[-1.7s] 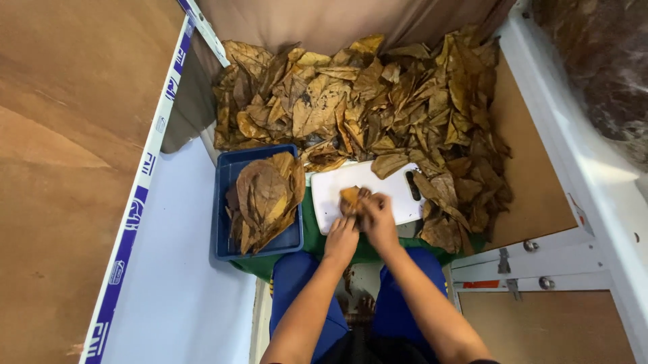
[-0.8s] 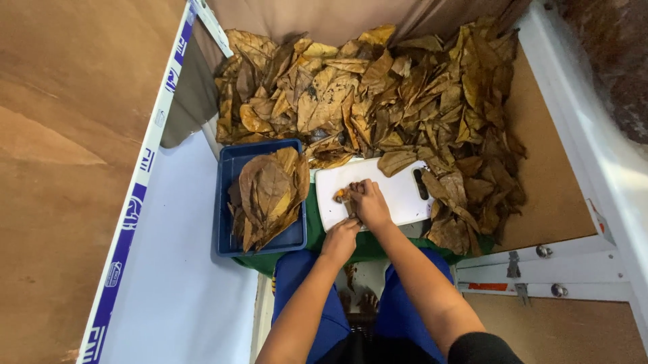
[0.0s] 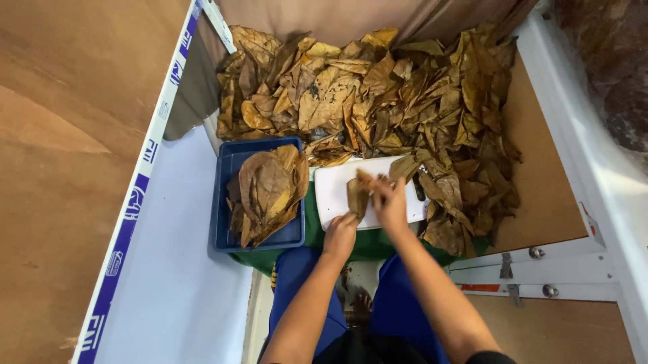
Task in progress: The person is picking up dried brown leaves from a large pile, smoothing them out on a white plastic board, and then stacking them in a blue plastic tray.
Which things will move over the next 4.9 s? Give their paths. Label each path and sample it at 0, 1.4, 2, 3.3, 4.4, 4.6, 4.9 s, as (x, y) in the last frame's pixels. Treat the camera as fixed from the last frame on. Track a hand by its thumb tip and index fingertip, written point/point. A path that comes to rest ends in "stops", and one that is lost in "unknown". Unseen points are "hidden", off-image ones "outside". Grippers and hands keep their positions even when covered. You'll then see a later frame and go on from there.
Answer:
crumpled orange-brown rag: (375, 183) (371, 182) (371, 182) (371, 182) (364, 173) (392, 170) (399, 185)
small yellowish-brown dried leaf: (356, 198) (349, 197) (280, 164) (288, 178) stops
small teardrop-shaped brown dried leaf: (403, 168) (403, 168) (403, 168) (407, 174) (366, 205) (371, 208) (360, 202)
left hand: (355, 225)/(360, 220) (338, 221)/(344, 218) (266, 206)/(267, 196) (371, 215)/(374, 198) (360, 228)/(366, 218) (350, 216)/(356, 211) (354, 213)/(353, 214)
right hand: (375, 192)/(373, 183) (353, 226)/(346, 204) (271, 191)/(265, 188) (397, 189)/(399, 188) (362, 188)/(365, 171) (391, 180)/(398, 162) (396, 193)/(405, 177)

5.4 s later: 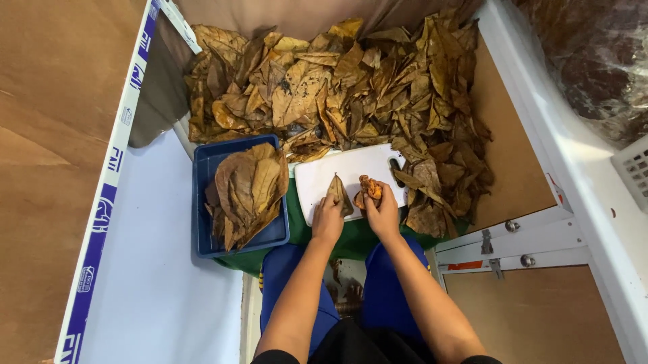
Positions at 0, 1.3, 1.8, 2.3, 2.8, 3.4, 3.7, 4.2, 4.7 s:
crumpled orange-brown rag: (369, 191) (348, 168) (365, 167) (336, 200) (334, 184) (333, 166) (348, 163) (361, 211) (341, 197)
small teardrop-shaped brown dried leaf: (338, 194) (335, 195) (337, 198) (335, 190) (329, 204) (332, 201) (343, 199) (339, 198) (331, 195)
left hand: (343, 213)/(341, 207) (345, 216)/(335, 206) (346, 217)/(330, 201) (333, 225)/(331, 217) (338, 224)/(330, 209) (340, 217)/(329, 204) (335, 212)/(336, 199) (335, 205)/(336, 202) (330, 214)/(333, 197)
right hand: (366, 195)/(373, 182) (340, 180)/(340, 171) (365, 175)/(367, 167) (337, 212)/(332, 204) (337, 196)/(336, 189) (331, 171)/(333, 164) (348, 166)/(356, 163) (360, 217)/(365, 208) (341, 211)/(338, 199)

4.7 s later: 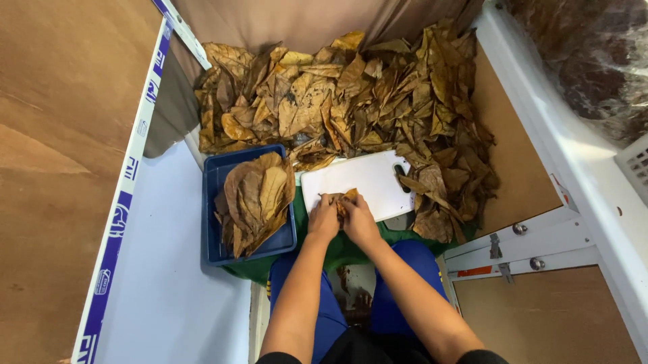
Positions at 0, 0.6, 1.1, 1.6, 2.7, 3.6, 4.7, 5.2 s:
crumpled orange-brown rag: (344, 203) (335, 199) (351, 172) (337, 198) (367, 173) (340, 205) (325, 185) (340, 169)
left hand: (334, 220)/(337, 203) (330, 214)/(328, 204) (336, 213)/(325, 199) (331, 222)/(331, 224) (338, 219)/(337, 216) (331, 231)/(332, 229) (333, 221)/(327, 216) (334, 220)/(325, 206)
right hand: (345, 216)/(342, 204) (339, 200)/(339, 190) (352, 178)/(354, 169) (335, 214)/(333, 199) (357, 183)/(360, 179) (342, 220)/(340, 205) (328, 192)/(332, 186) (349, 176)/(350, 169)

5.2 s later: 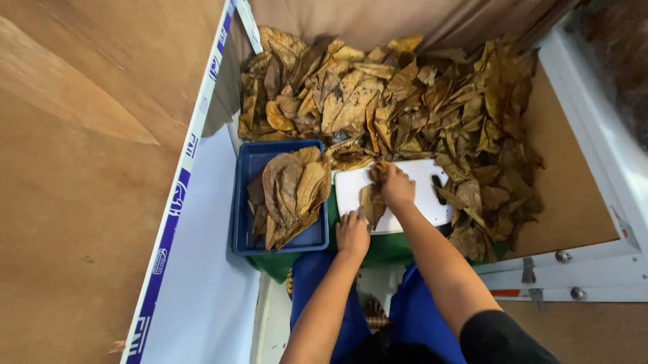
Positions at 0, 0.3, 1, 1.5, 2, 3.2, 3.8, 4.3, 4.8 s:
crumpled orange-brown rag: (380, 173) (395, 202) (369, 199) (400, 169) (378, 208) (382, 179) (380, 214) (373, 207) (369, 186)
left hand: (371, 225)/(362, 209) (371, 226)/(363, 220) (368, 227)/(362, 212) (374, 225)/(365, 208) (367, 228)/(363, 227) (377, 227)/(368, 212) (369, 228)/(366, 219) (367, 226)/(367, 219) (375, 226)/(364, 202)
right hand: (388, 181)/(390, 174) (396, 206)/(397, 197) (372, 201)/(377, 196) (400, 175)/(405, 172) (374, 225)/(375, 215) (384, 186)/(381, 183) (375, 226)/(376, 214) (373, 216)/(372, 208) (364, 193)/(371, 188)

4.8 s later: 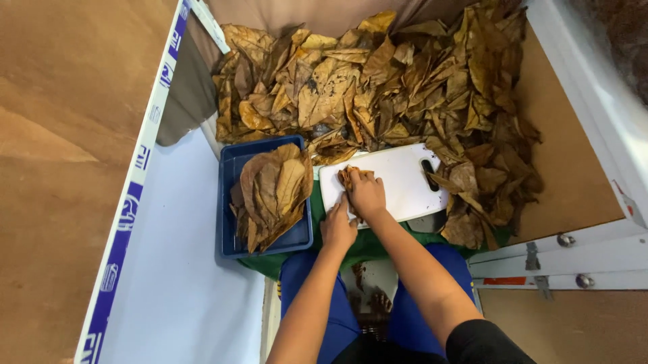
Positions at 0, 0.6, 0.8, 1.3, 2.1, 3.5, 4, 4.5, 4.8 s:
crumpled orange-brown rag: (349, 178) (369, 157) (387, 174) (355, 194) (391, 169) (369, 204) (365, 198) (365, 163) (366, 156)
small teardrop-shaped brown dried leaf: (352, 204) (357, 195) (358, 194) (356, 186) (356, 199) (361, 190) (359, 188) (355, 197) (360, 194)
left hand: (356, 220)/(343, 196) (356, 219)/(345, 199) (356, 219)/(346, 200) (353, 220)/(346, 207) (357, 215)/(343, 195) (364, 216)/(358, 205) stops
right hand: (346, 186)/(353, 180) (370, 165)/(377, 157) (391, 178)/(398, 177) (355, 204)/(359, 197) (362, 192)/(343, 182) (375, 213)/(379, 202) (363, 213)/(363, 195) (360, 177)/(365, 171) (366, 169)/(371, 158)

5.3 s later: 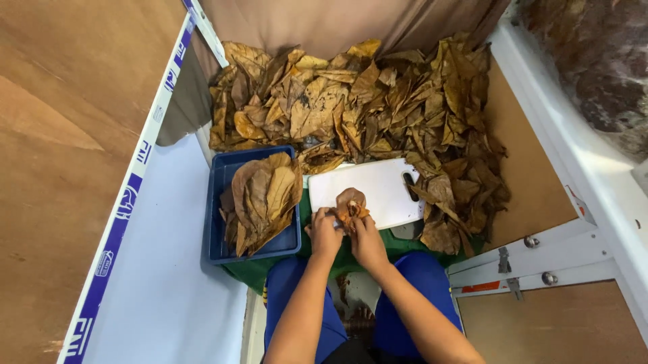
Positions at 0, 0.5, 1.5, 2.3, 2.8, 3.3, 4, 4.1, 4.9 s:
crumpled orange-brown rag: (352, 213) (339, 197) (352, 212) (381, 168) (340, 213) (347, 202) (371, 172) (374, 173) (377, 189)
small teardrop-shaped brown dried leaf: (350, 200) (341, 214) (362, 202) (359, 204) (361, 202) (359, 198) (358, 203) (359, 202) (333, 226)
left hand: (340, 230)/(340, 224) (341, 230)/(340, 220) (343, 226)/(343, 224) (344, 223)/(345, 223) (338, 227)/(340, 228) (337, 223)/(340, 222) (361, 230)/(358, 217) (371, 232)/(364, 216) (326, 235)/(331, 229)
right hand: (354, 232)/(352, 221) (347, 210)/(346, 202) (351, 226)/(349, 216) (377, 176)/(379, 169) (344, 226)/(343, 213) (348, 219)/(351, 205) (367, 182)/(381, 174) (368, 186)/(387, 172) (339, 234)/(336, 230)

